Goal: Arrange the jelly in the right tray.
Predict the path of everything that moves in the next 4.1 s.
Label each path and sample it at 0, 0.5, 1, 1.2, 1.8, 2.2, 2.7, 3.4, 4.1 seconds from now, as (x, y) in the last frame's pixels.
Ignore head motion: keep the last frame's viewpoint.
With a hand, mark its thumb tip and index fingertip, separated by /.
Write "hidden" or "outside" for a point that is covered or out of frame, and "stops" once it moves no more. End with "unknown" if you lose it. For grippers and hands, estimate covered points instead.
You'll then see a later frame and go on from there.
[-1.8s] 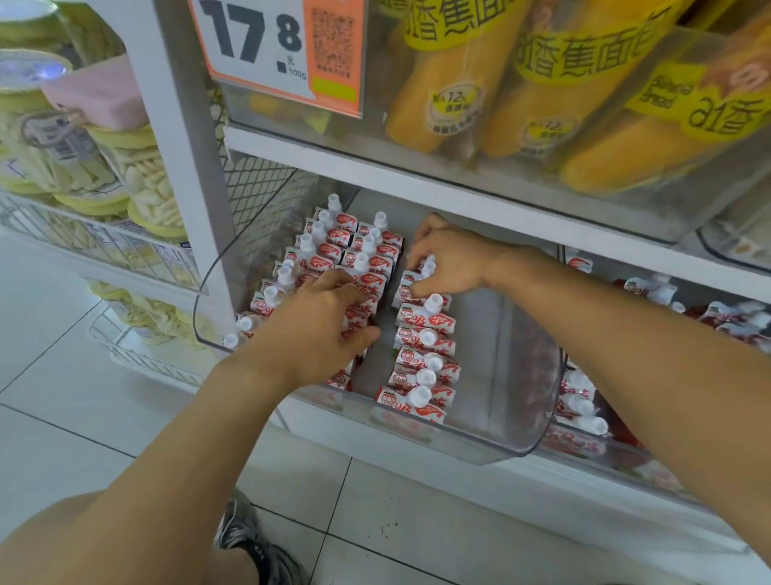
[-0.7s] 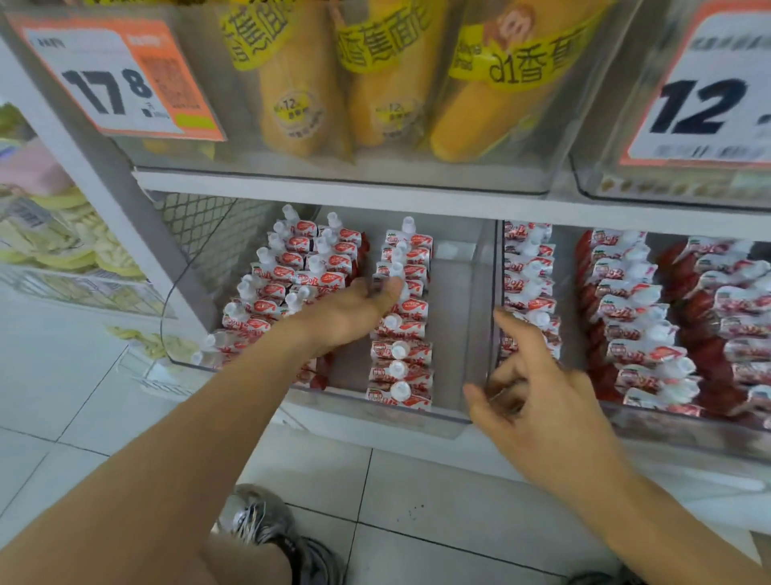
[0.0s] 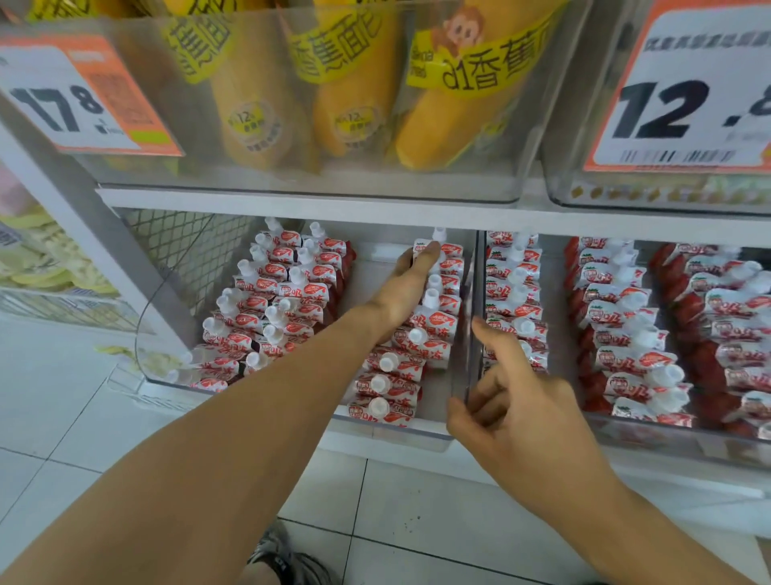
row of red and white jelly pouches: (293, 311) (293, 311) (293, 311) (293, 311) (293, 311) (293, 311) (288, 316) (305, 317) (341, 313)
left hand: (432, 243)/(424, 245) (392, 357)/(370, 385) (417, 334)/(417, 363) (402, 300)/(393, 337) (437, 245)/(433, 241) (293, 307)/(298, 293) (237, 392)/(244, 335) (250, 406)/(238, 314) (249, 407)/(246, 309)
right hand: (444, 407)/(458, 317) (448, 404)/(467, 319) (445, 410)/(467, 316) (445, 407)/(468, 315) (448, 410)/(467, 323) (423, 375)/(430, 330) (232, 402)/(265, 364) (277, 392)/(273, 350) (295, 295)/(301, 268)

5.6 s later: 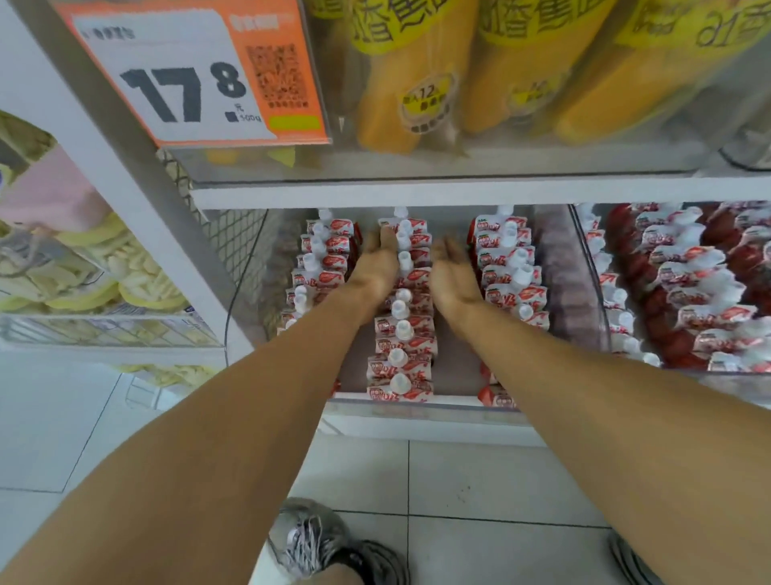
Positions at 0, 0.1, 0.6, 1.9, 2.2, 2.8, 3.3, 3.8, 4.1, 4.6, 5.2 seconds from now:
row of red and white jelly pouches: (313, 287) (313, 287) (313, 287) (313, 287) (313, 287) (313, 287) (313, 287) (313, 287) (313, 287) (313, 287) (316, 307)
left hand: (388, 225)/(390, 228) (393, 233)/(397, 229) (400, 236)/(399, 229) (395, 317)/(397, 326) (388, 242)/(385, 266) (403, 221)/(401, 222) (402, 332)/(417, 342) (401, 339)/(414, 345) (404, 328)/(410, 343) (368, 263)/(363, 267) (246, 368)/(255, 356)
right hand: (438, 242)/(445, 233) (432, 239)/(430, 230) (426, 236)/(432, 227) (433, 374)/(413, 363) (430, 259)/(428, 270) (435, 229)/(433, 223) (412, 303)/(410, 332) (406, 326)/(398, 338) (407, 323)/(403, 337) (406, 234)/(427, 215) (328, 214)/(348, 220)

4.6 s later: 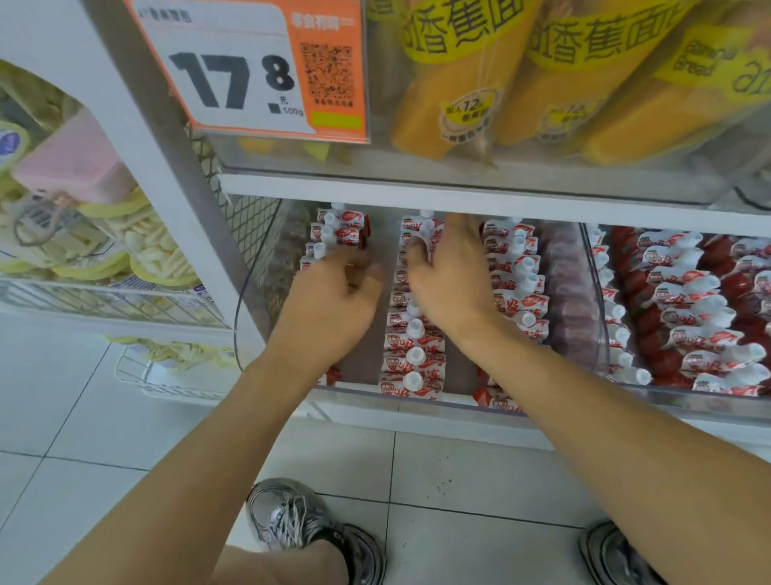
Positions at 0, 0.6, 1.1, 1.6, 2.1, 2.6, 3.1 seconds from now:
row of red and white jelly pouches: (414, 311) (414, 293) stops
row of red and white jelly pouches: (320, 256) (304, 299) (303, 301) (304, 300) (303, 299) (321, 290) (321, 290)
left hand: (381, 260)/(374, 263) (251, 353)/(259, 341) (250, 354)/(258, 345) (251, 357)/(256, 345) (252, 356)/(259, 348) (388, 440)/(385, 395) (365, 373)/(365, 369)
right hand: (419, 234)/(440, 217) (339, 206)/(357, 212) (289, 262)/(331, 259) (251, 298)/(293, 298) (239, 365)/(260, 360) (441, 436)/(447, 413) (457, 392)/(441, 373)

